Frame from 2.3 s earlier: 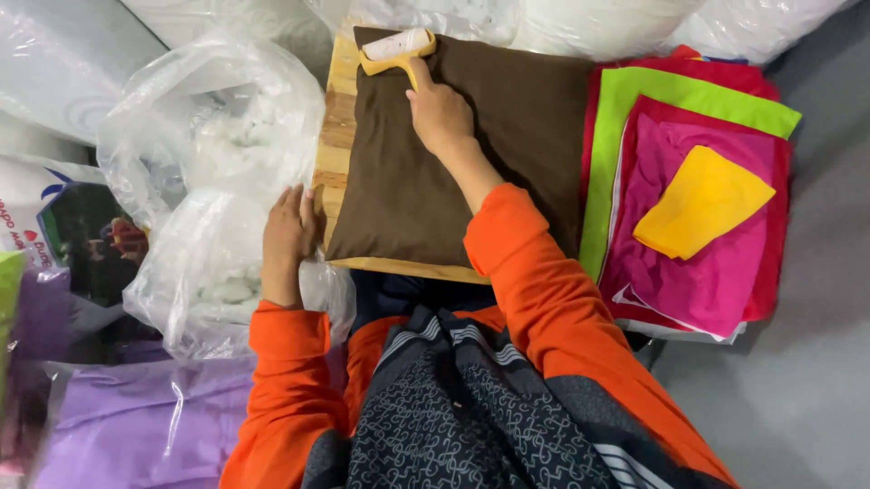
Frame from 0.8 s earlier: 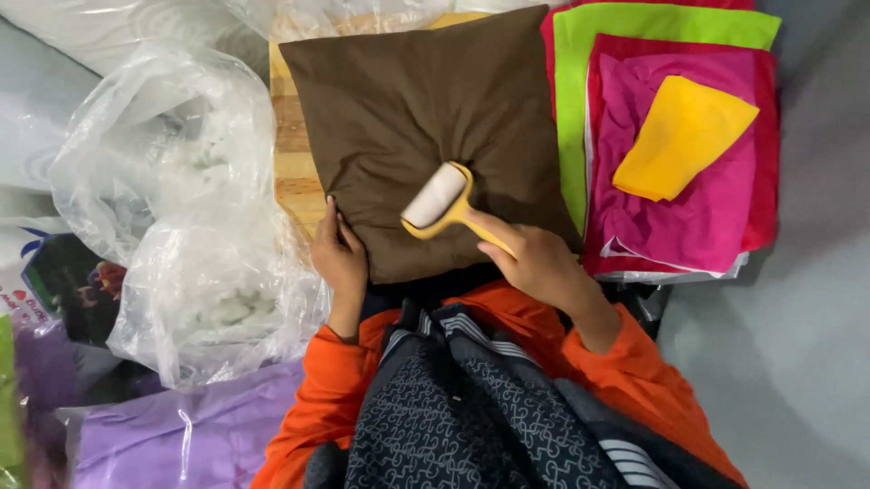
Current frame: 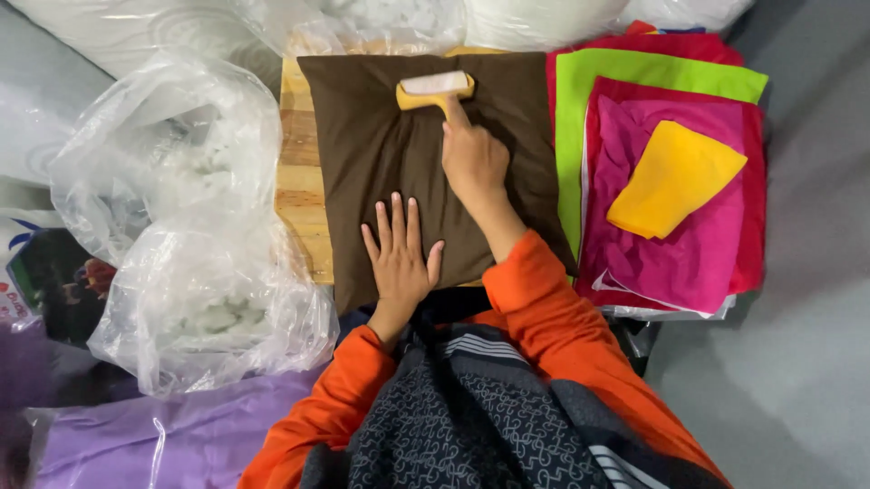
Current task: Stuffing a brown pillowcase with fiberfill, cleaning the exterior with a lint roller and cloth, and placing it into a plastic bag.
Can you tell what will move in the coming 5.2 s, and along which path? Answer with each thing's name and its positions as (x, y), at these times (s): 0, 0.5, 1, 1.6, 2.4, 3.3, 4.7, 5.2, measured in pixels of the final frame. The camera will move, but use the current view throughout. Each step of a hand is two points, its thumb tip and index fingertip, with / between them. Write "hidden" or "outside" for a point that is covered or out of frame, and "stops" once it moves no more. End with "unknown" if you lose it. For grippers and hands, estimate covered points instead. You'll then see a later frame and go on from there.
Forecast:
yellow-handled lint roller: (439, 96) (486, 226) (537, 203) (525, 127) (530, 151) (582, 278) (541, 266) (410, 102)
left hand: (442, 240)/(413, 201) (437, 240)/(412, 202) (503, 253)/(484, 201) (507, 262)/(474, 203) (504, 275)/(477, 207) (498, 278)/(477, 214) (458, 275)/(418, 223) (447, 267)/(401, 209)
right hand: (444, 125)/(448, 96) (503, 276)/(498, 235) (552, 238)/(554, 204) (535, 158)/(538, 126) (545, 184)/(551, 157) (611, 327)/(612, 277) (575, 315)/(567, 273) (420, 139)/(423, 105)

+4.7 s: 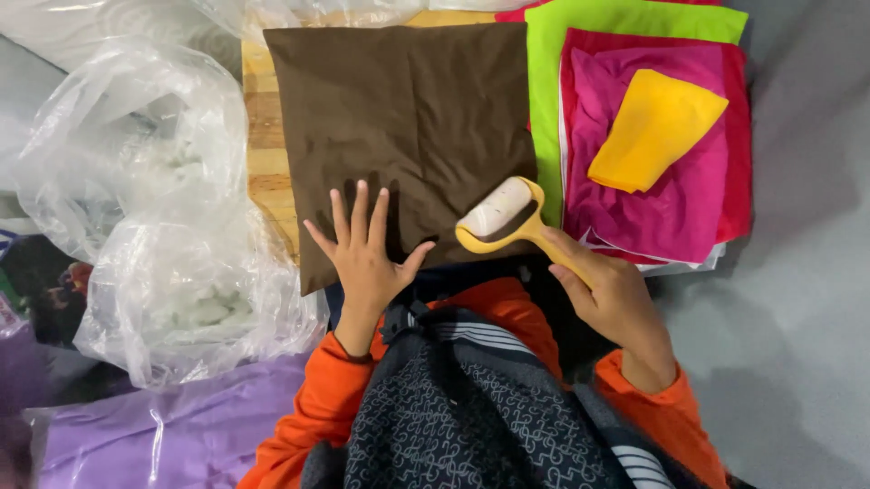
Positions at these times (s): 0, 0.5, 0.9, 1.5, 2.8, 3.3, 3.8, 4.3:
yellow-handled lint roller: (514, 224) (371, 68) (404, 120) (446, 210) (410, 212) (331, 145) (526, 248) (464, 67)
left hand: (433, 241)/(386, 191) (425, 237)/(371, 180) (423, 241)/(367, 182) (415, 250)/(337, 194) (334, 199)/(303, 183) (312, 203)/(284, 178) (344, 204)/(322, 177) (465, 229)/(427, 167)
right hand: (552, 270)/(540, 229) (385, 107)/(385, 70) (423, 166)/(421, 126) (475, 249)/(462, 211) (438, 251)/(422, 217) (349, 193)/(331, 156) (564, 281)/(541, 249) (471, 102)/(476, 68)

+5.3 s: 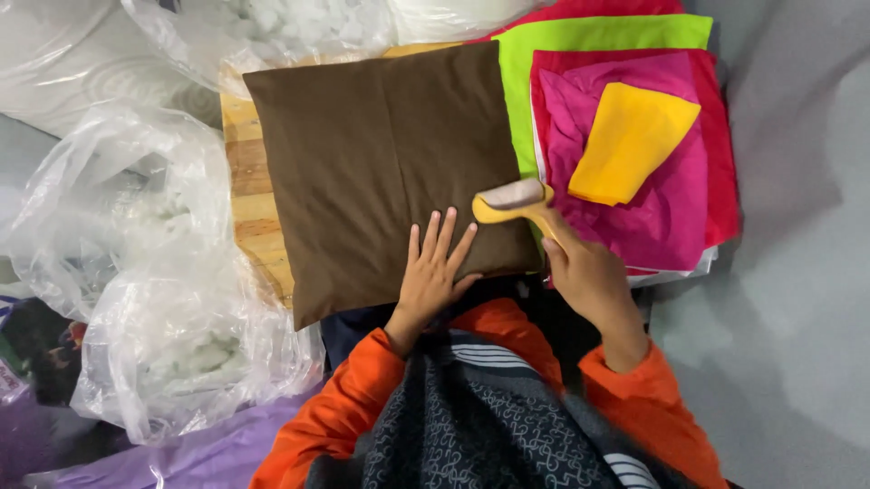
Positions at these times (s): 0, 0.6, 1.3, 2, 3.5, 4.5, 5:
yellow-handled lint roller: (521, 206) (477, 105) (431, 202) (419, 191) (483, 262) (461, 159) (579, 148)
left hand: (480, 279)/(476, 226) (478, 276)/(481, 231) (435, 270)/(373, 209) (433, 267)/(364, 210) (415, 285)/(334, 220) (445, 254)/(399, 198) (371, 269)/(339, 236)
right hand: (545, 243)/(540, 207) (484, 133)/(487, 101) (453, 240)/(442, 205) (440, 233)/(432, 193) (516, 299)/(497, 256) (479, 197)/(474, 161) (582, 194)/(596, 159)

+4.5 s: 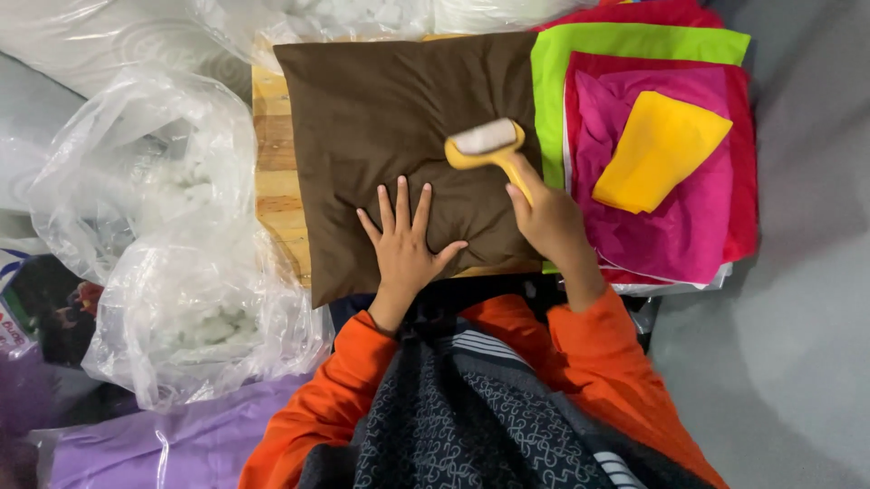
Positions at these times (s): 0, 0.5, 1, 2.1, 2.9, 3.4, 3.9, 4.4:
yellow-handled lint roller: (492, 151) (610, 150) (601, 155) (601, 155) (603, 153) (454, 165) (313, 85) (493, 246)
left hand: (468, 245)/(429, 185) (395, 253)/(366, 217) (328, 262)/(291, 210) (417, 119)/(398, 69) (353, 238)/(308, 205) (374, 240)/(317, 207) (370, 236)/(311, 209) (348, 232)/(296, 211)
right hand: (511, 190)/(509, 153) (612, 196)/(630, 162) (531, 254)/(523, 205) (417, 103)/(417, 65) (593, 200)/(614, 178) (488, 218)/(485, 185) (339, 121)/(321, 86) (539, 287)/(523, 249)

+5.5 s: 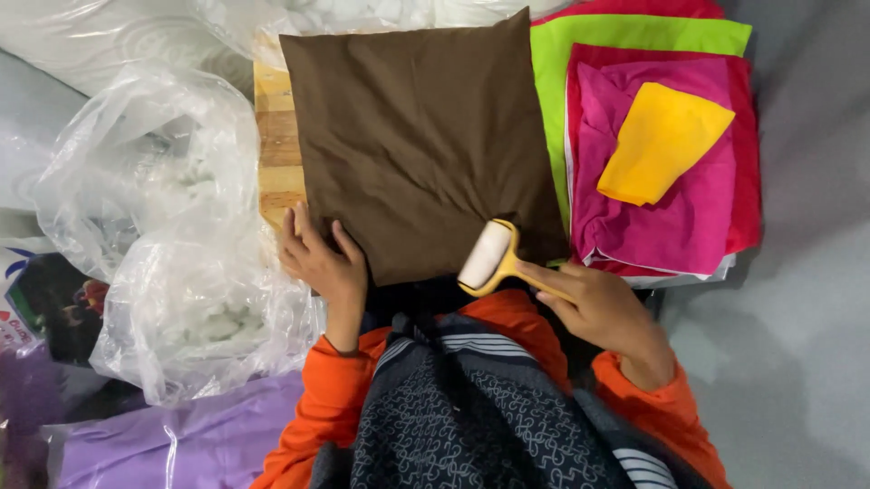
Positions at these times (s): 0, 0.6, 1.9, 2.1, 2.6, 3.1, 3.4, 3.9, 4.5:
yellow-handled lint roller: (500, 264) (426, 70) (525, 58) (518, 38) (570, 249) (458, 89) (445, 57) (519, 238) (386, 77)
left hand: (336, 221)/(298, 203) (464, 227)/(416, 173) (501, 246)/(469, 181) (501, 245)/(469, 180) (500, 245)/(463, 178) (466, 234)/(418, 170) (466, 230)/(414, 172) (460, 240)/(405, 177) (441, 240)/(380, 182)
right hand: (541, 295)/(519, 267) (434, 110)/(438, 80) (538, 91)/(544, 55) (532, 68)/(535, 34) (603, 293)/(590, 252) (463, 131)/(467, 94) (457, 100)/(459, 61) (560, 281)/(546, 240) (401, 117)/(396, 81)

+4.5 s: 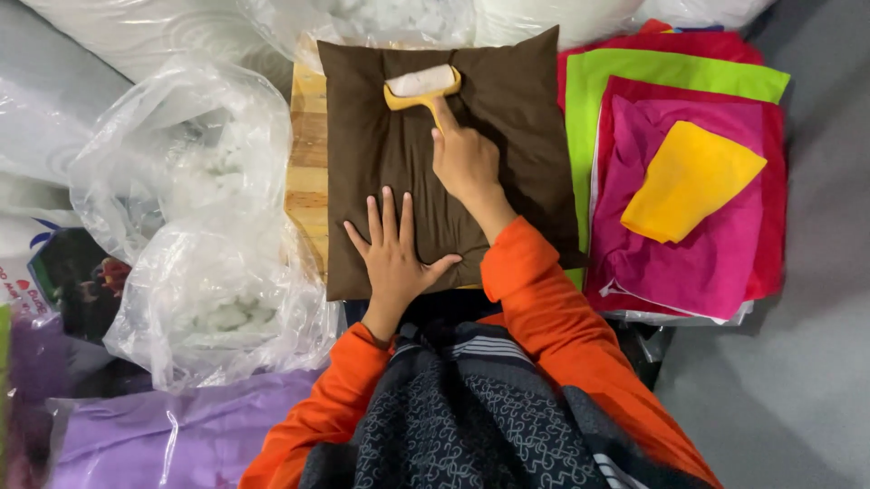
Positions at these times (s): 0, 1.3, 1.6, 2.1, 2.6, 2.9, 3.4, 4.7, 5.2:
brown pillow: (446, 166) (456, 165) (459, 165) (451, 163) (452, 166) (448, 169) (455, 170) (446, 165) (405, 162)
yellow-handled lint roller: (427, 94) (412, 134) (508, 250) (491, 124) (519, 168) (568, 274) (639, 138) (646, 143) (646, 143)
left hand: (462, 258)/(408, 195) (450, 264)/(378, 199) (453, 273)/(387, 200) (484, 264)/(447, 191) (480, 265)/(444, 191) (476, 269)/(443, 194) (362, 238)/(318, 212) (399, 204)/(350, 161) (400, 197)/(371, 153)
right hand: (435, 134)/(435, 97) (417, 179)/(411, 142) (529, 297)/(516, 260) (494, 169)/(498, 134) (524, 220)/(528, 179) (602, 315)/(593, 276) (622, 180)/(648, 152) (488, 200)/(500, 156) (540, 178)/(535, 161)

